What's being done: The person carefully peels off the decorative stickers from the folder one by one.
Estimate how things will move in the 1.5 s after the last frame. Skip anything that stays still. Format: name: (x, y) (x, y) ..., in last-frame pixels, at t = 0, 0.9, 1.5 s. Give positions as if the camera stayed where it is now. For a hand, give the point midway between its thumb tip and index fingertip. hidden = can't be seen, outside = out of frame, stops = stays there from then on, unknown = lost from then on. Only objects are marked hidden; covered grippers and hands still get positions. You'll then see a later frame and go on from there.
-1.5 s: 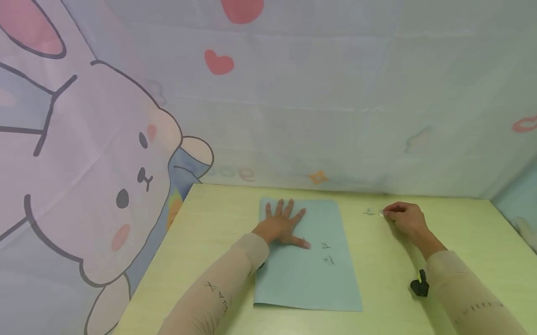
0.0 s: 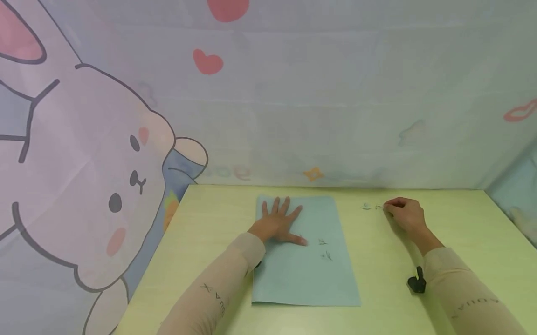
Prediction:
right hand: (376, 202) (374, 200) (345, 199)

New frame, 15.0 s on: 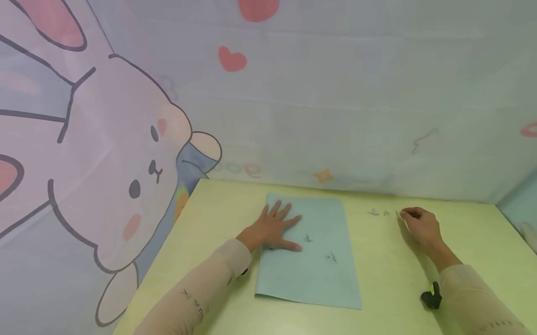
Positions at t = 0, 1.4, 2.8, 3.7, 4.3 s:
right hand: (392, 208) (315, 223) (305, 233) stops

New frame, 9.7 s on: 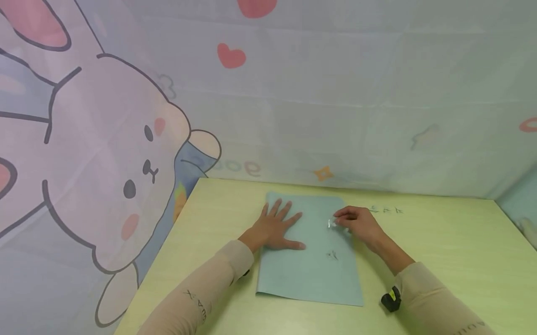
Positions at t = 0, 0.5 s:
small clear decorative sticker: (332, 223) (352, 220)
right hand: (330, 215) (347, 213)

